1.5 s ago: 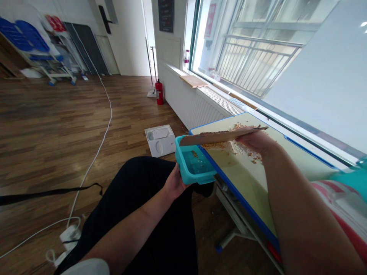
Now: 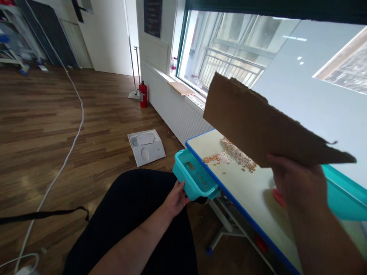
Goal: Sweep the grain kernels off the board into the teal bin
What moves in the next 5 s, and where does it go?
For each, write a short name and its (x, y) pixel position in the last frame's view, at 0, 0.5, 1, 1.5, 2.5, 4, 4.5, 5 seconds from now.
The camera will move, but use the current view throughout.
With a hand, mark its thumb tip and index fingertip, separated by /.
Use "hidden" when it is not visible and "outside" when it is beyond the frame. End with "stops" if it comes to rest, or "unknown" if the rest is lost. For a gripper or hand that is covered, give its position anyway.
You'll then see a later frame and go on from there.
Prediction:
brown cardboard piece: hidden (245, 153) (239, 150) (234, 152) (227, 156) (222, 158) (219, 139) (207, 136)
left hand: (185, 181)/(186, 176) (187, 184)/(187, 178) (185, 182)/(186, 177) (185, 183)/(187, 178) (185, 183)/(186, 178) (183, 179)/(185, 176) (180, 173)/(182, 171) (181, 175)/(182, 173)

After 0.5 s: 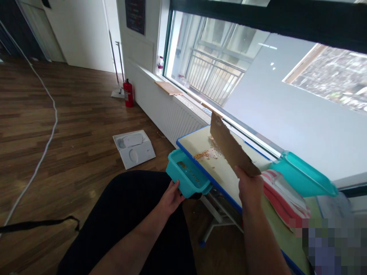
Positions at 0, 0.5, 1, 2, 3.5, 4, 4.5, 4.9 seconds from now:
brown cardboard piece: (231, 147) (225, 145) (221, 147) (215, 151) (211, 153) (208, 136) (197, 134) (200, 138)
teal plastic bin: (187, 174) (186, 173) (187, 173) (187, 174) (186, 170) (181, 167) stops
left hand: (180, 180)/(179, 175) (178, 178)/(178, 174) (178, 179)/(179, 174) (178, 179)/(179, 174) (176, 176)/(177, 173) (172, 170)/(174, 168) (173, 172)/(174, 170) (173, 173)/(175, 170)
right hand: (237, 167)/(238, 163) (232, 161)/(234, 159) (231, 162)/(232, 161) (227, 165)/(226, 159) (222, 166)/(221, 162) (220, 150)/(222, 146) (209, 137)/(211, 138) (213, 142)/(213, 140)

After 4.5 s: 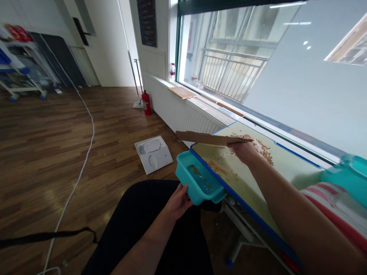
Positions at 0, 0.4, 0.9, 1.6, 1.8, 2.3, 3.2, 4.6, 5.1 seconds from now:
brown cardboard piece: (212, 139) (217, 143) (221, 148) (229, 159) (231, 161) (238, 171) (248, 186) (258, 208) (259, 217)
teal plastic bin: (199, 179) (199, 179) (202, 183) (209, 190) (212, 192) (216, 196) (226, 209) (239, 226) (243, 230)
small batch of grain kernels: (218, 168) (218, 168) (218, 168) (218, 168) (218, 168) (231, 181) (236, 197) hidden hidden
left hand: (188, 184)/(190, 181) (188, 185)/(190, 181) (193, 190)/(194, 186) (201, 197)/(200, 190) (203, 200)/(202, 193) (207, 206)/(206, 197) (215, 215)/(213, 205) (228, 228)/(225, 217) (229, 232)/(229, 221)
right hand: (227, 142)/(229, 143) (232, 147)/(232, 145) (233, 149)/(234, 147) (241, 160)/(241, 155) (244, 163)/(242, 157) (253, 171)/(252, 166) (266, 182)/(266, 177) (285, 210)/(280, 205) (293, 222)/(290, 221)

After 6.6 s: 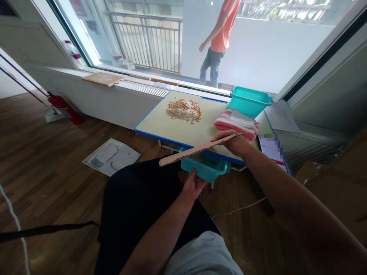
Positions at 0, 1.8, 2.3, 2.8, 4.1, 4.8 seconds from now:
brown cardboard piece: (200, 148) (220, 154) (223, 152) hidden (230, 144) (226, 148)
teal plastic bin: (205, 166) (218, 170) (224, 172) (224, 173) stops
left hand: (194, 167)/(198, 163) (209, 172)/(215, 168) (215, 174)/(221, 171) (213, 174)/(221, 172) (211, 174)/(218, 170) (210, 175)/(217, 172)
right hand: (215, 143)/(214, 142) (239, 151)/(236, 147) (247, 156)/(247, 154) unknown

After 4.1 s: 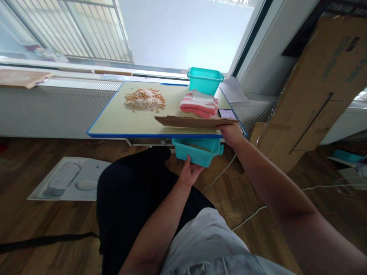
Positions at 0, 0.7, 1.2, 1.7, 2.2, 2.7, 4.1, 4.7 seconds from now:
brown cardboard piece: (196, 122) (193, 127) (192, 124) (194, 130) (193, 129) (195, 129) (196, 133) (197, 132)
right hand: (215, 127)/(214, 123) (213, 132)/(212, 127) (212, 129)/(212, 126) (214, 134)/(213, 129) (213, 133)/(211, 128) (213, 133)/(210, 128) (215, 133)/(214, 130) (214, 134)/(213, 131)

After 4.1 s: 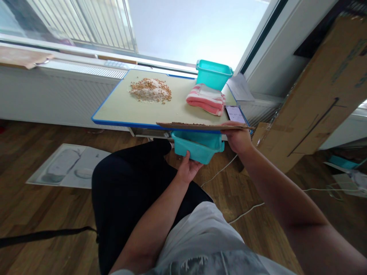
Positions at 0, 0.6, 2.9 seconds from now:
brown cardboard piece: (203, 127) (204, 125) (105, 50)
teal plastic bin: (197, 146) (198, 145) (137, 142)
left hand: (188, 150)/(194, 146) (189, 150)/(194, 146) (127, 155)/(141, 144)
right hand: (222, 128)/(221, 125) (222, 129)/(220, 126) (124, 49)/(127, 43)

